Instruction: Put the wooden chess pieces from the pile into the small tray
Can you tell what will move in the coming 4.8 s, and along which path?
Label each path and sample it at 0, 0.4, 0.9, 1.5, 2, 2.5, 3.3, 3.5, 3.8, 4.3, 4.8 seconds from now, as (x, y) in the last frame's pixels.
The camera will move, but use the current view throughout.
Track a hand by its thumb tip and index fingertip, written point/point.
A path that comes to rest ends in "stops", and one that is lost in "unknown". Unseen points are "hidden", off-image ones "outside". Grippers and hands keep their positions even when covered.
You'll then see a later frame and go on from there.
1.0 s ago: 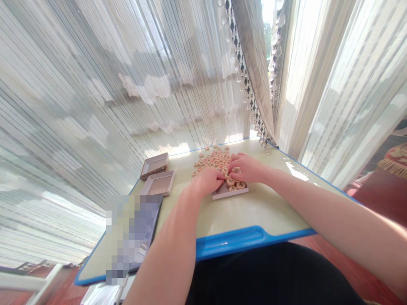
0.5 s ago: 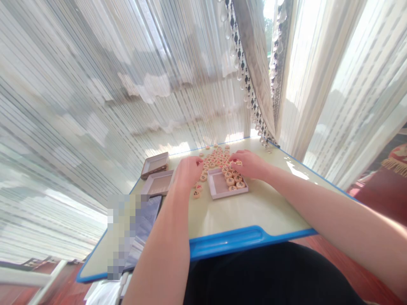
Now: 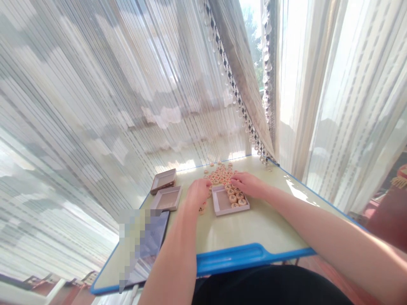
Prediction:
handful of round wooden chess pieces: hidden hidden hidden hidden hidden (235, 178) (233, 183) (234, 184) (234, 182) (237, 188) (240, 200)
left hand: (207, 190)/(212, 190) (203, 190)/(209, 180) unknown
right hand: (231, 180)/(230, 184) (231, 183)/(229, 183) (244, 178)/(241, 179) (246, 178)/(241, 177) (244, 181)/(240, 183) (234, 178)/(232, 176) (227, 188)/(226, 180) (228, 186)/(224, 180) (228, 186)/(226, 181) (230, 192)/(227, 190) (239, 208)/(234, 210)

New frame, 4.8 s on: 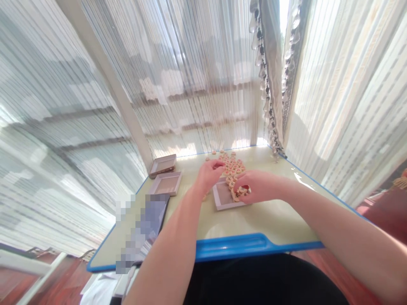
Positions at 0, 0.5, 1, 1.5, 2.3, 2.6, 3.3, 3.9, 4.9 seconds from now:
left hand: (224, 168)/(225, 166) (224, 169)/(225, 167) (220, 175)/(223, 176) (232, 201)/(219, 197) (229, 194)/(220, 196) (225, 192)/(219, 196) (227, 185)/(221, 189) (226, 180)/(220, 181) (225, 178)/(219, 181)
right hand: (242, 197)/(237, 199) (243, 199)/(232, 198) (242, 193)/(234, 197) (241, 170)/(240, 175) (236, 171)/(242, 180) stops

